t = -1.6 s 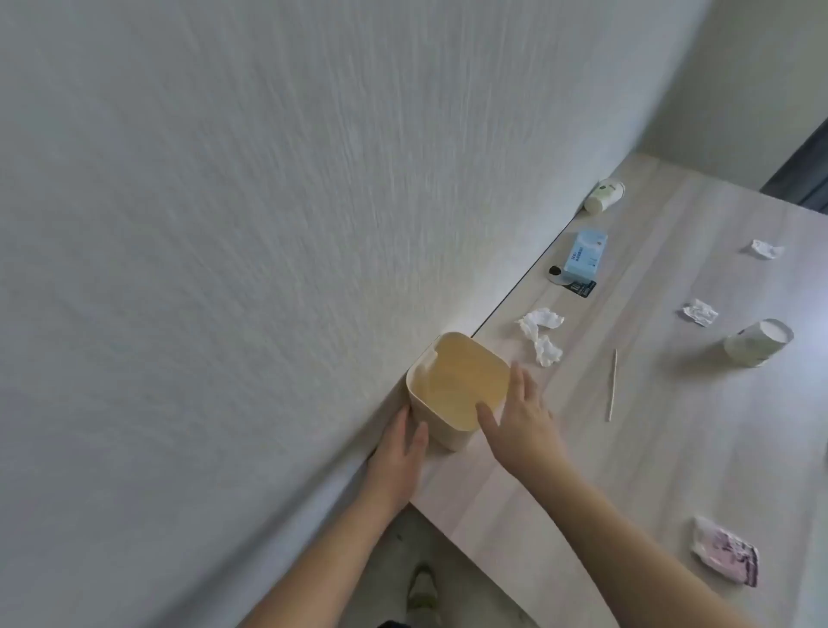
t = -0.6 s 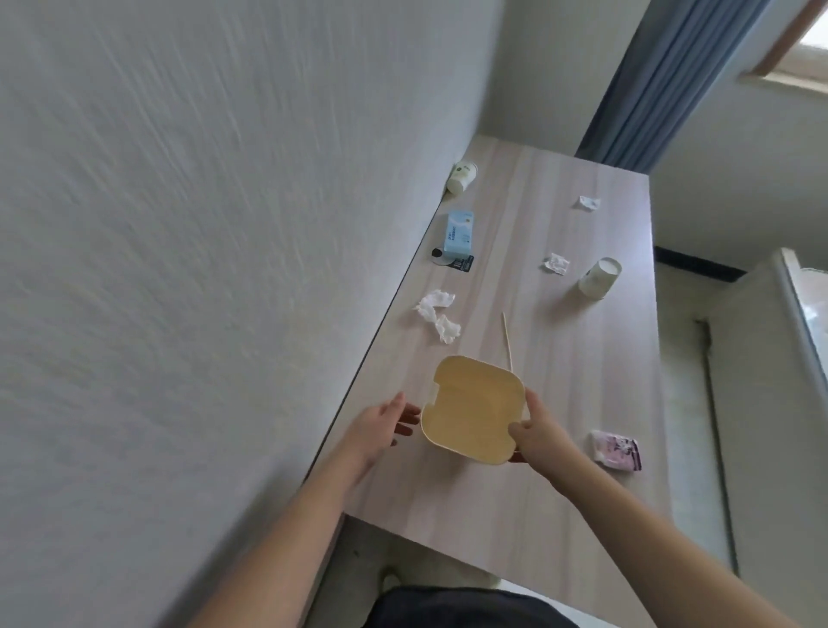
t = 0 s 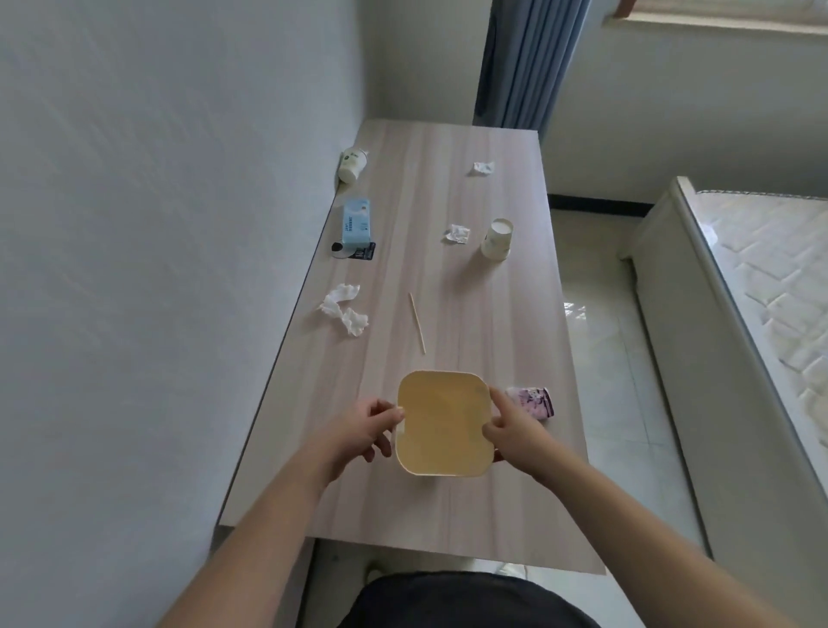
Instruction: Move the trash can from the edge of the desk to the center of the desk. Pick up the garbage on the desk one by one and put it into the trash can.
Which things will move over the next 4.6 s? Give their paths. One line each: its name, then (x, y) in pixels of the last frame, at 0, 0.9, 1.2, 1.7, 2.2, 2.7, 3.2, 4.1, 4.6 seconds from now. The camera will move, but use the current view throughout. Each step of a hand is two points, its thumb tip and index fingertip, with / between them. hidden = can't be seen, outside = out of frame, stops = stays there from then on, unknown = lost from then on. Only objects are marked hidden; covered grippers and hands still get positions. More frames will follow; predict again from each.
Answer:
yellow square trash can: (444, 423) (491, 409) (517, 416) (513, 444) (535, 515) (626, 524) outside (753, 381) (685, 310)
pink printed wrapper: (532, 403) (540, 422) (565, 420) (607, 404) (511, 302) stops
left hand: (401, 413)/(400, 419) (465, 413)/(459, 421) (487, 423)/(488, 436) (482, 449)/(476, 456) (503, 511)/(482, 511) (591, 513)/(568, 513) (817, 509)/(771, 517) (735, 367)/(701, 374) (670, 296)/(647, 311)
right hand: (488, 430)/(468, 389) (576, 457)/(550, 425) (575, 422)/(572, 421) (629, 414)/(626, 399) (570, 529)/(556, 507) (730, 539)/(711, 495) outside outside/(823, 335) (781, 283)/(741, 259)

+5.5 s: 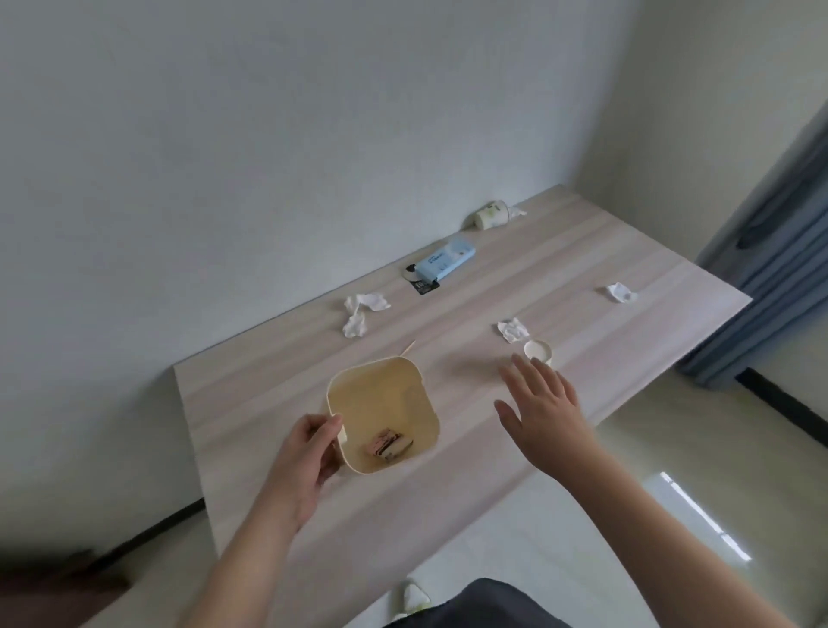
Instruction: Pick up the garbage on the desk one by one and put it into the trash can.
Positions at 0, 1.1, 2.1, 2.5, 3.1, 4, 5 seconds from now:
yellow square trash can: (383, 414) (311, 381) (321, 385) (347, 370) (344, 353) (321, 332) (350, 356)
thin wooden stick: (408, 348) (398, 358) (393, 327) (359, 365) (361, 369) hidden hidden
long twisted white tissue: (362, 311) (362, 311) (362, 311) (362, 311) (362, 311) (354, 315) (384, 322)
left hand: (339, 420)/(340, 429) (271, 396)/(274, 402) (282, 397)/(282, 408) (314, 379)/(313, 388) (305, 364)/(306, 371) (284, 348)/(289, 355) (314, 371)/(315, 384)
right hand: (500, 400)/(503, 369) (411, 389)/(394, 381) (393, 312)/(395, 305) (359, 371)/(360, 364) (377, 322)/(370, 322) (355, 331)/(345, 301) (392, 315)/(381, 304)

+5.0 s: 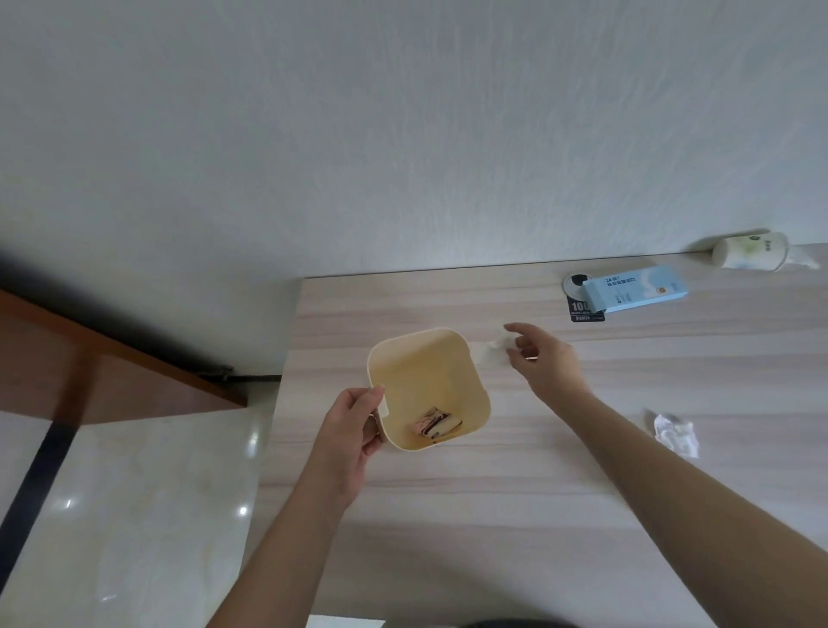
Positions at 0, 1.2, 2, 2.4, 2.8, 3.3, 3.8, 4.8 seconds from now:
yellow square trash can: (428, 390) (419, 480) outside outside outside outside outside outside
left hand: (380, 390)/(377, 401) (375, 458)/(368, 465) (661, 581)/(640, 586) outside outside outside outside (798, 409)/(815, 434)
right hand: (511, 350)/(504, 329) (474, 515)/(450, 481) outside outside outside outside outside outside

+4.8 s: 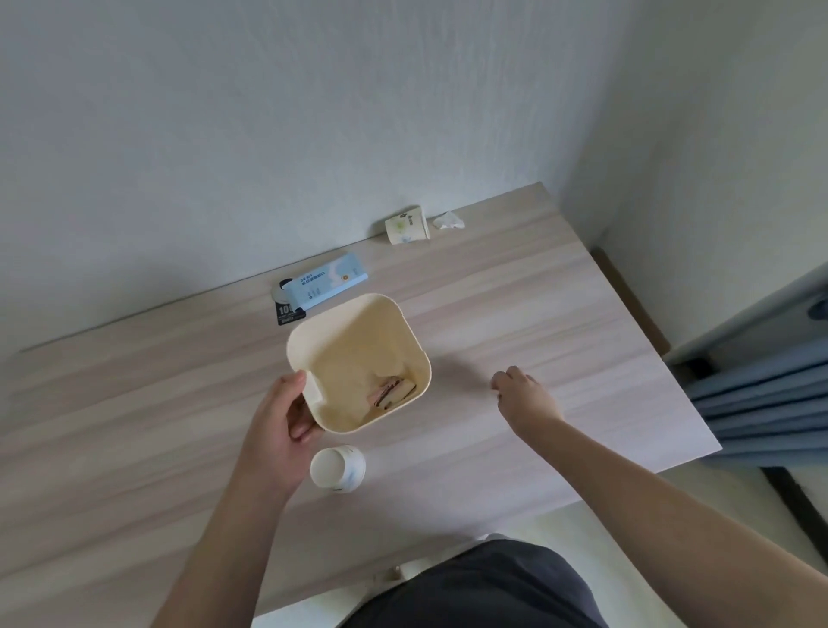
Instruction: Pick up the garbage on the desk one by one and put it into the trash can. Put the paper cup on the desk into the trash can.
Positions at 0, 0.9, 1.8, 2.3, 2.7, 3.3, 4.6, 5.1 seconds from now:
yellow square trash can: (358, 364) (198, 438) (199, 484) (199, 489) (190, 489) (200, 491) (232, 503) (236, 505)
crumpled white tissue wad: hidden (347, 410) (169, 452) hidden hidden hidden hidden hidden
white paper cup: (338, 469) (338, 469) (338, 469) (338, 469) (327, 476) (353, 457) (197, 479) (196, 496)
left hand: (304, 377)/(298, 397) (143, 471)/(133, 502) (155, 495)/(156, 510) (143, 512)/(144, 525) (133, 514)/(135, 524) (144, 513)/(149, 521) (185, 501)/(200, 502) (194, 501)/(202, 508)
right hand: (508, 391)/(497, 386) (357, 415)/(352, 412) (198, 462)/(185, 450) (252, 412)/(240, 406) (325, 501)/(313, 448) (347, 475)/(355, 430) (176, 535)/(198, 433) (182, 536)/(185, 451)

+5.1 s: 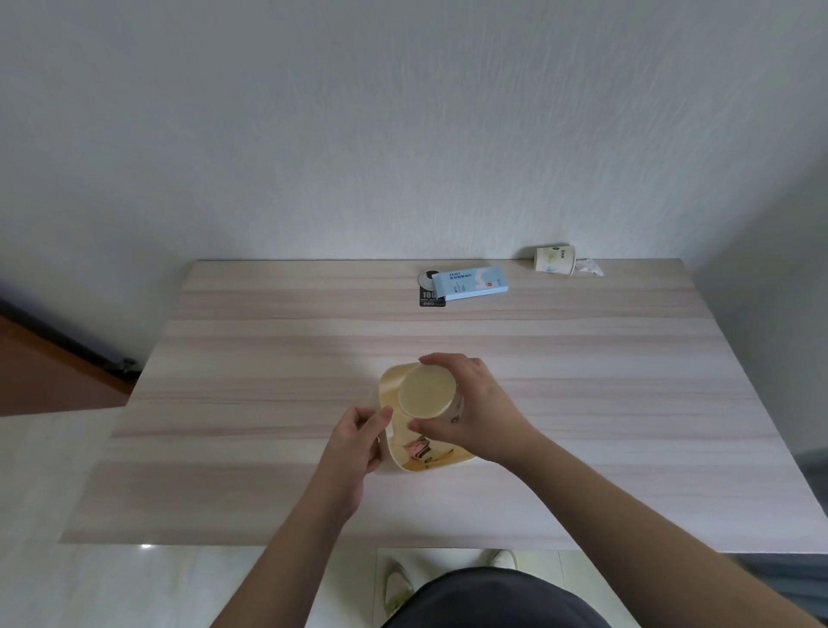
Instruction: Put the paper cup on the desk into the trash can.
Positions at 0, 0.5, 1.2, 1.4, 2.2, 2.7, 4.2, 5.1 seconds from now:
yellow square trash can: (417, 426) (418, 440) (414, 442) (420, 435) (530, 382) (602, 314) (582, 276) (571, 284)
white paper cup: (431, 395) (417, 420) (478, 357) stops
small white tissue scrap: (589, 268) (589, 268) (589, 268) (589, 268) (589, 268) (589, 268) (612, 256) hidden
left hand: (387, 410)/(384, 420) (387, 425)/(384, 433) (378, 426)/(373, 433) (381, 421)/(375, 429) (487, 368)/(479, 377) (561, 305)/(557, 318) (552, 272)/(545, 281) (545, 278)/(535, 293)
right hand: (411, 424)/(421, 359) (439, 448)/(415, 399) (438, 467)/(449, 420) (452, 419)/(470, 391) (615, 352)/(621, 325) (651, 294)/(651, 273) (627, 260)/(622, 255) (571, 258)/(570, 261)

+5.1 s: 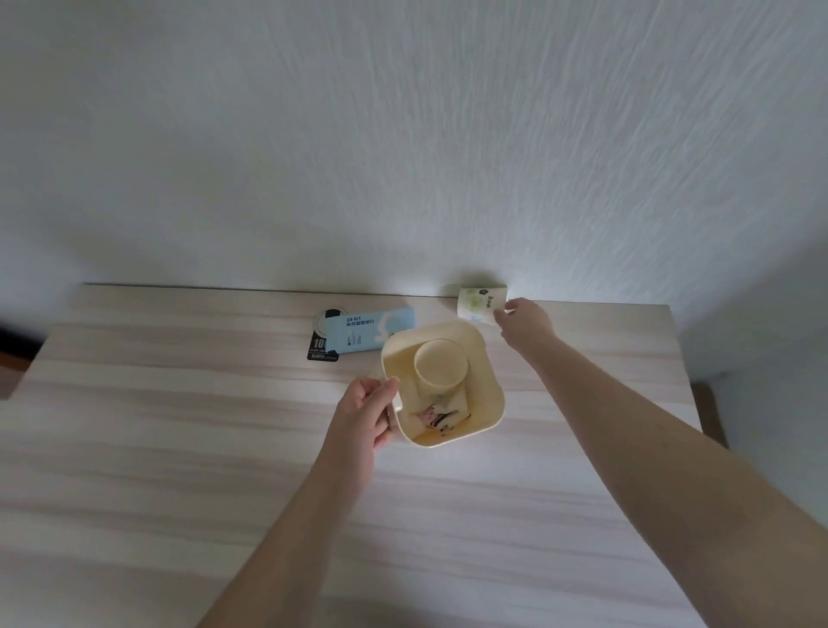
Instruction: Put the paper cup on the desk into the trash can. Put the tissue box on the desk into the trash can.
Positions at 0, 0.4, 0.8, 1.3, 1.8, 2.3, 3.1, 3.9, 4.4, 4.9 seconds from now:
yellow square trash can: (442, 385) (421, 389) (441, 418) (425, 446) (379, 445) (267, 427) (200, 404) (231, 419) (262, 440) (263, 472)
green-patterned paper cup: (481, 304) (489, 307) (495, 344) (455, 400) (388, 418) (265, 408) (265, 408) (265, 408) (265, 408) hidden
light blue tissue box: (369, 329) (369, 329) (369, 329) (369, 329) (369, 329) (369, 329) (366, 331) (349, 372) (245, 443) (261, 453)
left hand: (397, 380)/(393, 392) (372, 388)/(371, 400) (393, 413)/(383, 425) (381, 433)/(372, 449) (332, 434)/(325, 450) (217, 422)/(215, 434) (156, 407)/(145, 425) (188, 419)/(186, 433) (226, 433)/(216, 443) (227, 454)/(217, 464)
right hand: (498, 310)/(505, 308) (499, 313)/(497, 309) (506, 391)/(505, 382) (471, 449)/(467, 444) (398, 455)/(398, 432) (327, 358)/(326, 350) (354, 358)/(349, 302) (311, 398)/(351, 344) (184, 473)/(278, 383) (232, 503)/(294, 428)

